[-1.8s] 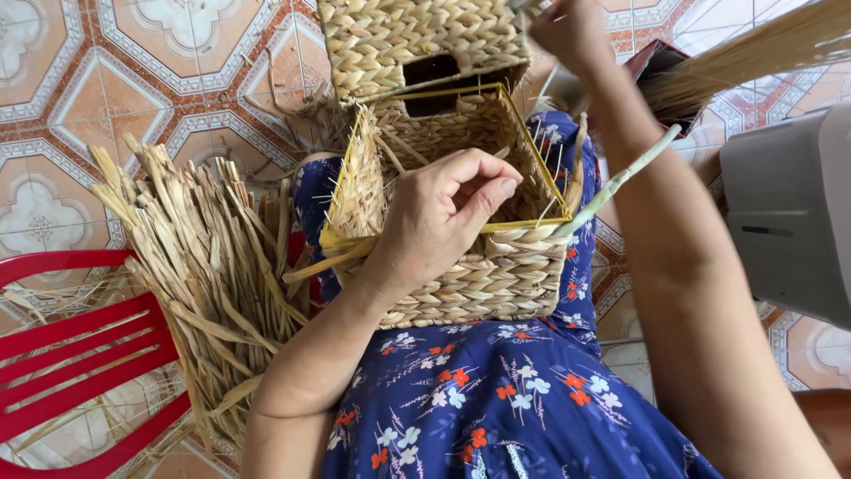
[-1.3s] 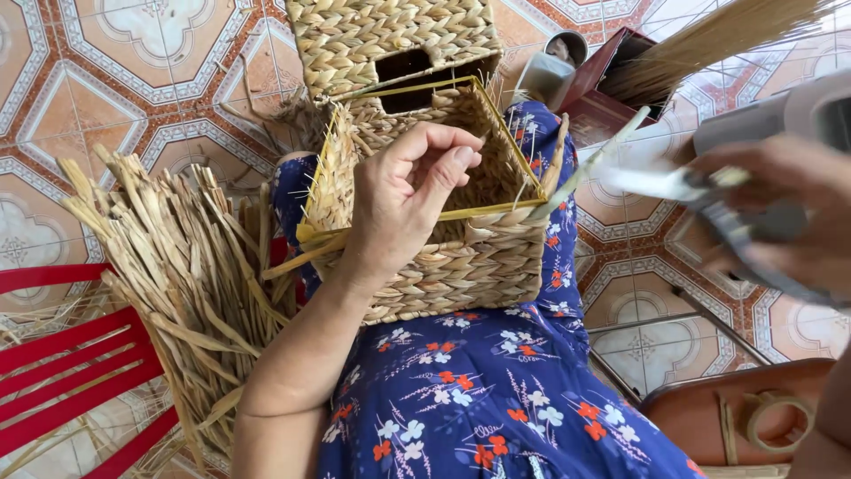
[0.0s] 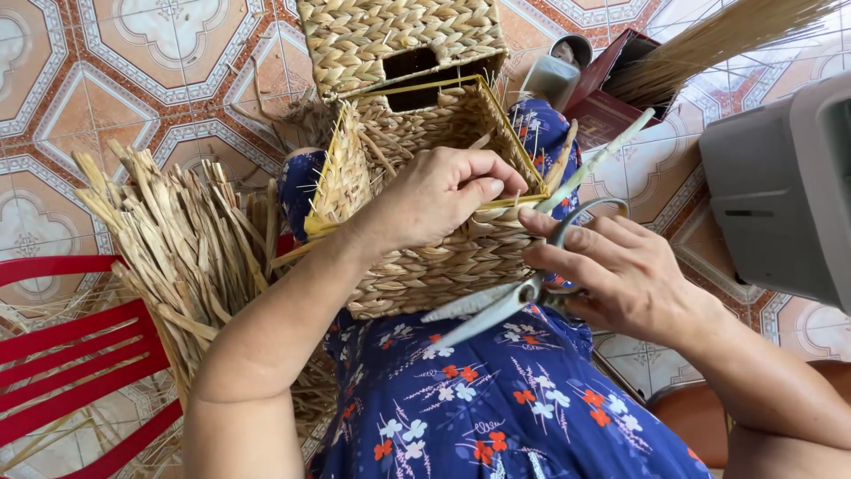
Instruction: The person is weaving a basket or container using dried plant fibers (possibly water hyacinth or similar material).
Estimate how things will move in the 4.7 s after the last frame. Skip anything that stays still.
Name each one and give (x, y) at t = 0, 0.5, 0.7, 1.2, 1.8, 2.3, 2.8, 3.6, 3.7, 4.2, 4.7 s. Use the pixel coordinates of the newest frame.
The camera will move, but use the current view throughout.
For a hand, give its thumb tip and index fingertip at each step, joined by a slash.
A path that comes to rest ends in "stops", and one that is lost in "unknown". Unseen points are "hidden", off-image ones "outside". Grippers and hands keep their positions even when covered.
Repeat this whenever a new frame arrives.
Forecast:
metal scissors: (529, 289) (494, 269) (545, 273) (504, 27) (439, 14) (429, 14) stops
unfinished woven basket with yellow wire rim: (428, 202) (433, 204) (430, 200) (429, 204) (429, 207) (428, 200) (430, 193) (471, 188) (471, 182) (450, 181) (442, 185)
greenish dried fiber strand: (598, 157) (643, 200) (641, 196) (592, 221) (564, 210) (592, 240) (563, 149) (531, 207) (495, 221) (458, 246) (364, 195)
short tan dried fiber strand: (562, 160) (562, 160) (562, 160) (562, 160) (562, 160) (562, 160) (495, 153) (383, 142) (392, 146) (390, 195) (384, 192)
left hand: (501, 187)/(519, 188) (502, 208)/(516, 200) (511, 199)/(512, 196) (518, 223)/(510, 212) (519, 227)/(522, 213) (520, 220)/(528, 199) (563, 213)/(528, 203) (308, 188)/(301, 198) (318, 179)/(314, 188) (337, 200)/(330, 186) (328, 186)/(317, 180)
right hand: (560, 302)/(535, 253) (535, 280)/(503, 238) (568, 282)/(549, 233) (518, 62)/(521, 18) (472, 6)/outside (585, 198)/(576, 175) (554, 187)/(548, 171) (625, 177)/(605, 167) (610, 200)/(603, 199) (570, 202)/(582, 180) (369, 193)/(353, 161)

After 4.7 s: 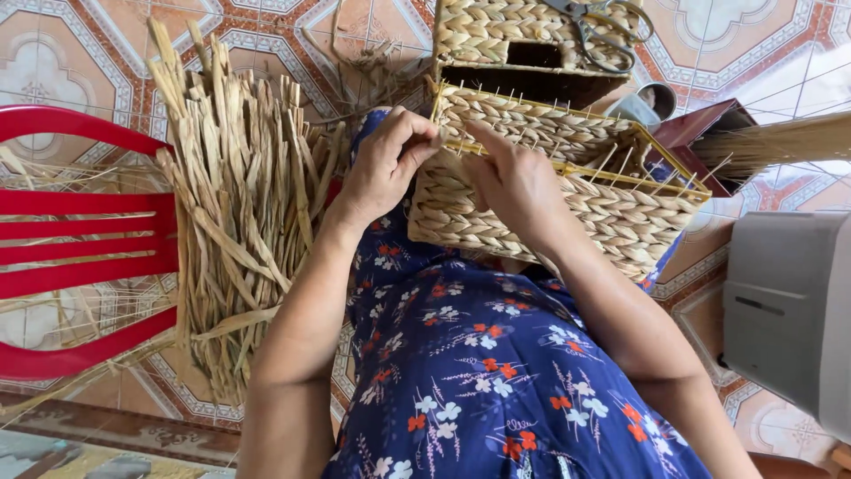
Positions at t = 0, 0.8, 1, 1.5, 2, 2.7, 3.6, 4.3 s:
greenish dried fiber strand: (459, 166) (496, 231) (484, 202) (547, 191) (598, 175) (591, 193) (635, 214) (545, 192)
short tan dried fiber strand: (494, 170) (484, 162) (492, 172) (481, 188) (492, 195) (493, 186) (515, 184) (502, 174)
left hand: (436, 145)/(431, 135) (449, 140)/(450, 137) (452, 146)/(451, 140) (467, 150)/(459, 142) (477, 155)/(472, 150) (473, 145)/(472, 132) (494, 147)/(493, 149) (466, 148)/(464, 118)
right hand: (473, 166)/(467, 129) (512, 195)/(526, 174) (494, 221)/(501, 203) (496, 172)/(503, 129) (523, 187)/(534, 144) (515, 214)/(535, 188) (514, 169)/(523, 152) (545, 190)/(553, 174)

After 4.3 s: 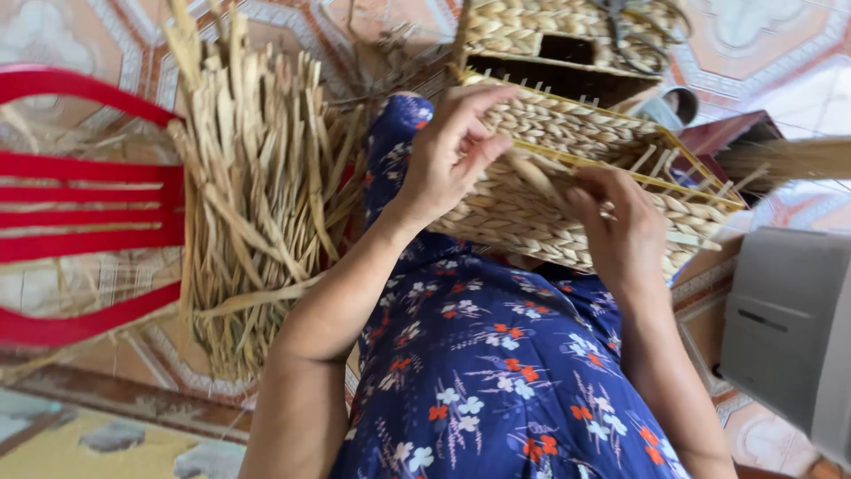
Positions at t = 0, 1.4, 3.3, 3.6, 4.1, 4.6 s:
unfinished woven basket with yellow wire rim: (578, 180) (565, 189) (596, 191) stops
greenish dried fiber strand: (572, 197) (564, 226) (577, 237) (564, 226) (544, 219) (531, 209)
long tan dried fiber strand: hidden (189, 101) (773, 395) (576, 189) (559, 163) (645, 271)
left hand: (502, 143)/(505, 112) (225, 157)/(211, 151) (539, 171)/(542, 143) (539, 170)/(536, 160) (516, 182)/(524, 178) (513, 185)/(521, 183)
right hand: (576, 195)/(585, 180) (630, 275)/(630, 256) (846, 336)/outside (586, 203)/(598, 184) (560, 179)/(578, 157) (540, 178)/(559, 169)

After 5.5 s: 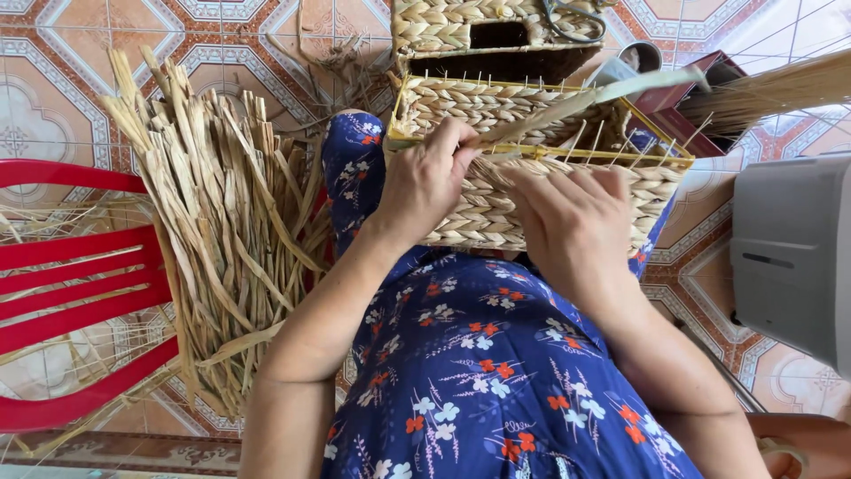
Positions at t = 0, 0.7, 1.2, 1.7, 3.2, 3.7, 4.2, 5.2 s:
greenish dried fiber strand: (585, 100) (541, 163) (588, 172) (648, 187) (560, 221) (541, 211) (564, 208) (529, 245)
long tan dried fiber strand: (495, 176) (552, 253) (496, 197) (661, 221) (558, 163) (598, 189) (634, 234) hidden
left hand: (474, 146)/(465, 144) (493, 168)/(501, 155) (481, 158)/(479, 140) (512, 168)/(510, 159) (512, 146)/(512, 146) (507, 156)/(504, 148) (508, 183)/(507, 171) (502, 203)/(506, 194)
right hand: (515, 191)/(508, 172) (547, 175)/(572, 168) (496, 213)/(524, 175) (521, 162)/(526, 152) (560, 178)/(584, 177) (564, 251)/(564, 222) (621, 185)/(623, 185) (567, 203)/(562, 195)

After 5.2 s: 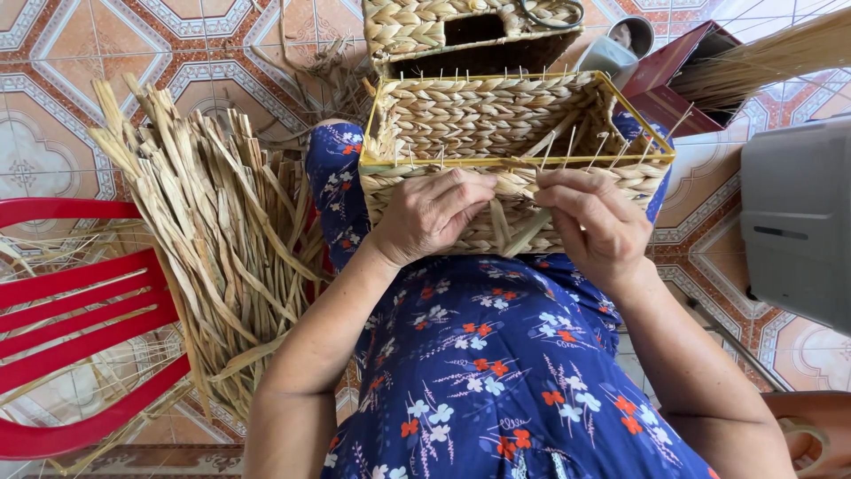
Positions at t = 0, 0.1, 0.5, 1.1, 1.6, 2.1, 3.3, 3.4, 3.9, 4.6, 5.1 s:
greenish dried fiber strand: (516, 242) (506, 244) (502, 239) (519, 169) (504, 127) (497, 152) (582, 165) (583, 167) (565, 146) (618, 267) (604, 190)
long tan dried fiber strand: hidden hidden hidden (609, 228) (614, 234) (607, 236) (642, 258) (642, 258) (642, 258) (554, 208) (537, 218)
left hand: (487, 200)/(489, 192) (487, 201)/(489, 193) (488, 202)/(488, 194) (487, 188)/(491, 169) (497, 203)/(487, 173) (482, 164)/(477, 134) (562, 176)/(566, 162) (556, 171)/(553, 166) (472, 155)/(479, 134) (583, 261)/(627, 257) (497, 183)/(514, 161)
right hand: (552, 196)/(545, 189) (541, 207)/(536, 200) (524, 204)/(516, 193) (505, 153)/(482, 152) (507, 85)/(515, 77) (524, 141)/(504, 133) (553, 135)/(539, 134) (556, 123)/(544, 119) (690, 103)/(682, 101) (539, 205)/(537, 168) (532, 242)/(536, 230)

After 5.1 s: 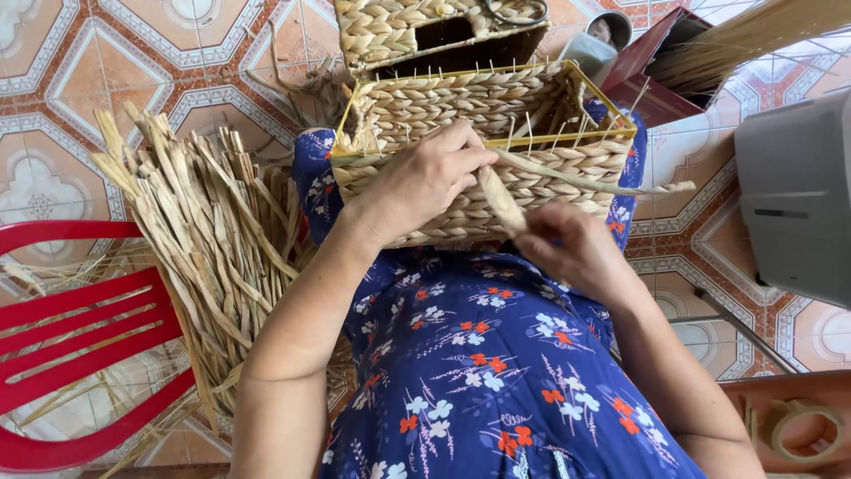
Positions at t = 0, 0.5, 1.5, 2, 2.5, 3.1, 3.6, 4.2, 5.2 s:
greenish dried fiber strand: (585, 182) (590, 185) (560, 215) (647, 182) (542, 167) (577, 160) (593, 209) (556, 190) (563, 199)
long tan dried fiber strand: (508, 213) (689, 215) (617, 165) (585, 180) (598, 121) (607, 184) (635, 162) (639, 92) (637, 174)
left hand: (480, 183)/(495, 160) (493, 145)/(489, 141) (516, 156)/(524, 148) (526, 177)/(528, 161) (526, 153)/(523, 150) (534, 143)/(543, 134) (529, 155)/(529, 146) (537, 151)/(538, 144) (537, 157)/(537, 134)
right hand: (522, 239)/(526, 227) (549, 224)/(543, 208) (599, 177)/(615, 157) (570, 214)/(559, 199) (540, 178)/(538, 165) (595, 167)/(615, 164) (579, 212)/(592, 201) (560, 162)/(566, 150) (613, 181)/(639, 164)

